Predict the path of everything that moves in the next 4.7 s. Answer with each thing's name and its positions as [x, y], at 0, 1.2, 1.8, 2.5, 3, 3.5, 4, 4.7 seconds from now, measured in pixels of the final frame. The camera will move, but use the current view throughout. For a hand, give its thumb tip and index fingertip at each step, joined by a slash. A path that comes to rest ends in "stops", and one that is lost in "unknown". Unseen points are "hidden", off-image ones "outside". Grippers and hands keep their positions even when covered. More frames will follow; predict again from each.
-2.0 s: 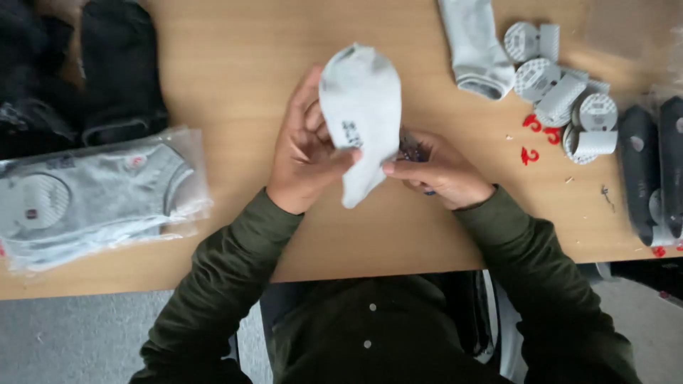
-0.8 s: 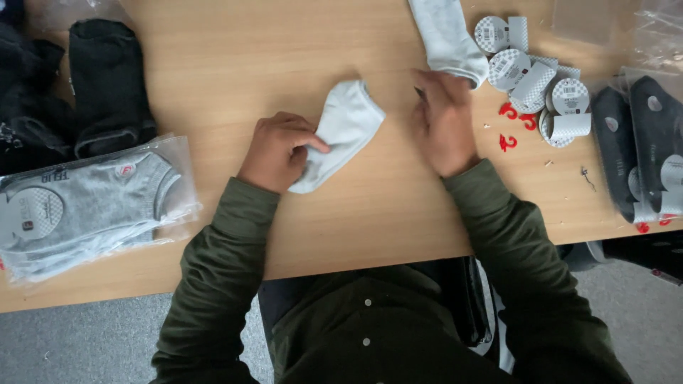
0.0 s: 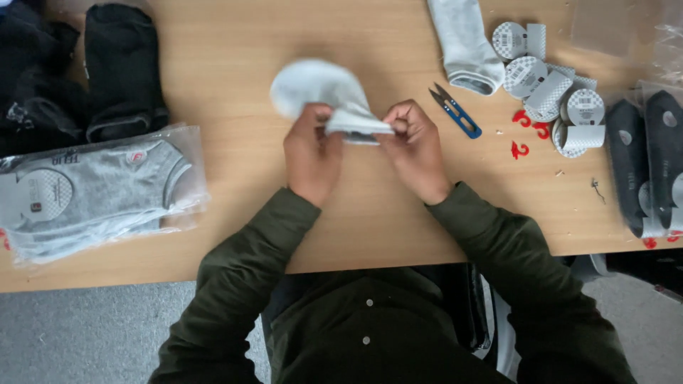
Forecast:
light gray ankle sock: [329, 98] [359, 159] [379, 133] [381, 128] [375, 135] [386, 128] [371, 117] [370, 97]
left hand: [335, 131]/[330, 113] [350, 119]/[357, 131] [338, 120]/[346, 120] [352, 136]/[353, 127] [328, 110]/[335, 122] [343, 123]/[342, 112] [303, 94]/[314, 89] [283, 94]/[281, 86]
right hand: [376, 130]/[387, 121] [418, 141]/[374, 170] [397, 120]/[373, 112] [396, 126]/[381, 116] [401, 109]/[376, 119] [432, 113]/[387, 121] [415, 111]/[383, 113] [424, 86]/[410, 90]

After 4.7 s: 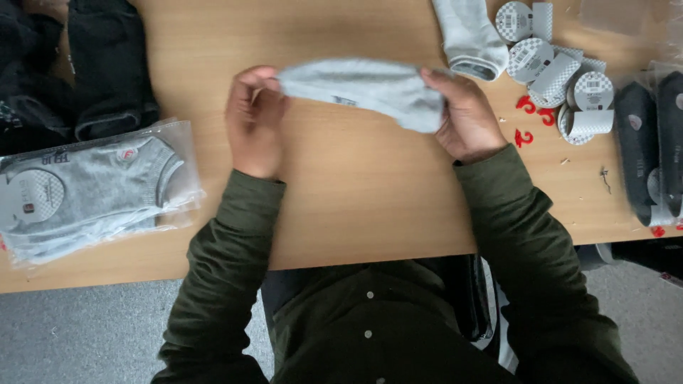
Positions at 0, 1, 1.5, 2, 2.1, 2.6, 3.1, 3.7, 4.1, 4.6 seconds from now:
light gray ankle sock: [363, 89] [351, 115] [325, 118] [314, 118] [314, 118] [326, 115] [341, 86] stops
whitish ankle sock: [468, 32] [468, 32] [468, 32] [468, 32] [468, 32] [468, 32] outside [336, 118] [335, 112] [313, 98]
left hand: [274, 86]/[272, 77] [299, 118]/[299, 110] [253, 90]/[259, 91] [287, 107]/[290, 92] [296, 104]/[303, 90] [351, 151]/[329, 102] [358, 138]/[357, 114] [346, 135]/[335, 94] [366, 150]/[354, 100] [318, 109]/[310, 74]
right hand: [422, 74]/[408, 78] [383, 127]/[391, 87] [388, 131]/[392, 97] [360, 133]/[354, 91] [349, 150]/[343, 106] [393, 129]/[376, 111] [491, 33]/[481, 12] [426, 113]/[413, 114] [400, 118]/[395, 109] [448, 94]/[452, 73]

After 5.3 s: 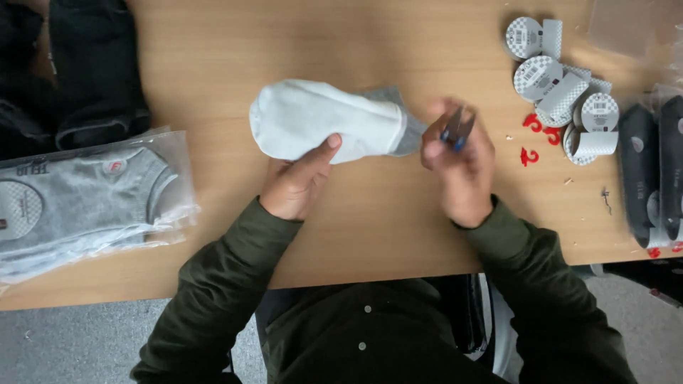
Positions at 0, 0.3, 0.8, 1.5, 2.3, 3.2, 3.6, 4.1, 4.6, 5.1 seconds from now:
whitish ankle sock: [326, 122] [343, 136] [341, 131] [348, 129] [362, 133] [340, 121] stops
blue thread snips: [457, 130] [444, 147] [494, 110] [452, 129] [478, 116] [408, 153] [408, 155] [410, 151] [412, 154] [402, 155]
left hand: [338, 140]/[318, 91] [360, 168]/[355, 120] [340, 149]/[330, 105] [322, 134]/[316, 101] [303, 134]/[336, 107] [333, 125]/[350, 105] stops
right hand: [423, 137]/[435, 116] [399, 140]/[402, 132] [454, 99]/[450, 107] [420, 124]/[410, 106] [438, 109]/[432, 100] [390, 157]/[390, 128] [392, 153]/[392, 132] [395, 150]/[394, 131] [396, 148]/[391, 137] [393, 153]/[387, 141]

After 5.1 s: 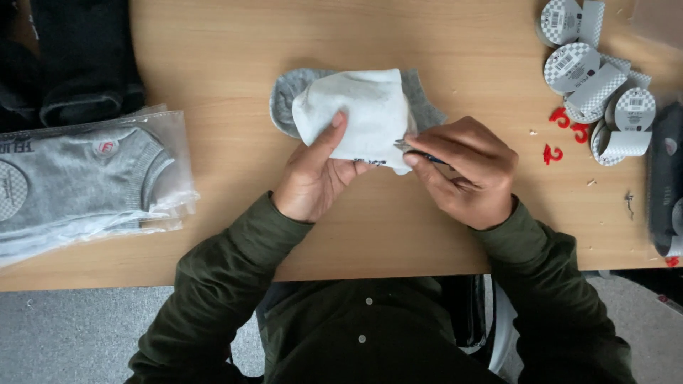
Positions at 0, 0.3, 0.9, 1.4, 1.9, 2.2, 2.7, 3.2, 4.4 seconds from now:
whitish ankle sock: [356, 115] [356, 120] [375, 144] [386, 164] [387, 166] [387, 167] [386, 169] [390, 168] [385, 163]
blue thread snips: [423, 153] [444, 155] [421, 168] [416, 168] [416, 168] [410, 169] [410, 170] [418, 165] [430, 165]
left hand: [345, 111]/[370, 93] [375, 144]/[382, 113] [379, 148]/[380, 106] [386, 167]/[402, 134] [378, 171]/[406, 147] [374, 170]/[402, 150] [375, 172]/[402, 148] [380, 170]/[404, 142] [374, 156]/[399, 139]
right hand: [411, 148]/[407, 135] [427, 149]/[431, 127] [410, 168]/[409, 145] [412, 168]/[409, 149] [411, 166]/[406, 150] [408, 168]/[402, 153] [405, 168]/[400, 153] [410, 163]/[408, 145] [412, 161]/[415, 140]

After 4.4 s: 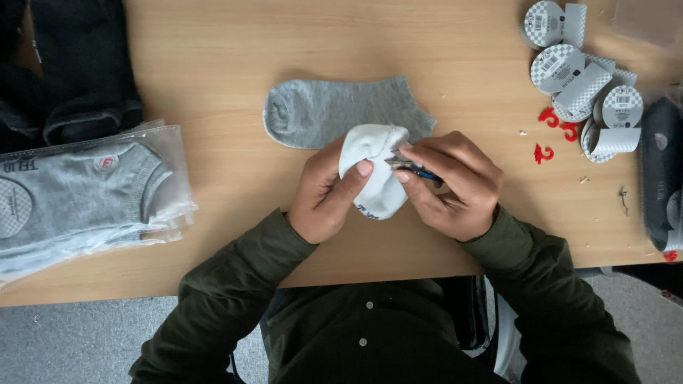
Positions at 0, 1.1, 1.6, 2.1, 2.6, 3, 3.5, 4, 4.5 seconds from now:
whitish ankle sock: [374, 167] [380, 173] [378, 179] stops
left hand: [363, 162]/[386, 144] [377, 168]/[394, 150] [376, 167]/[382, 168] [377, 169]/[388, 167] [374, 167]/[385, 166] [377, 169]/[389, 162] [377, 166]/[392, 148] [377, 170]/[389, 155] [374, 168]/[390, 153]

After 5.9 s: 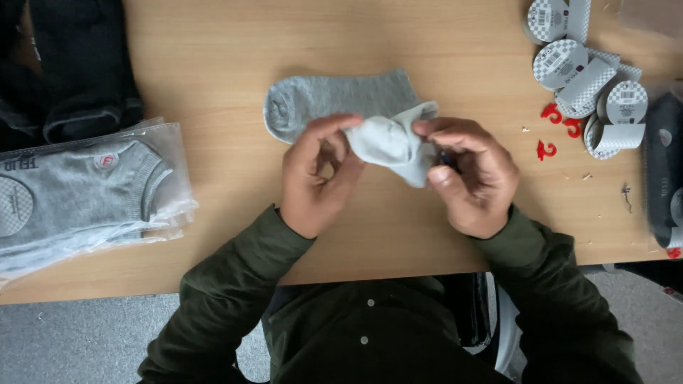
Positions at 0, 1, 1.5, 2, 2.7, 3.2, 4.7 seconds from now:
whitish ankle sock: [393, 142] [378, 139] [380, 139] [381, 139] [384, 141] stops
blue thread snips: [446, 160] [403, 169] [400, 167] [407, 168] [414, 168] stops
left hand: [361, 151]/[354, 113] [362, 142]/[360, 108] [361, 145]/[363, 111] [367, 149]/[368, 111] [375, 162]/[374, 116] [375, 162]/[375, 115] [385, 176]/[378, 125]
right hand: [436, 166]/[437, 135] [389, 168]/[385, 147] [392, 169]/[385, 155] [393, 169]/[389, 152] [398, 162]/[391, 151] stops

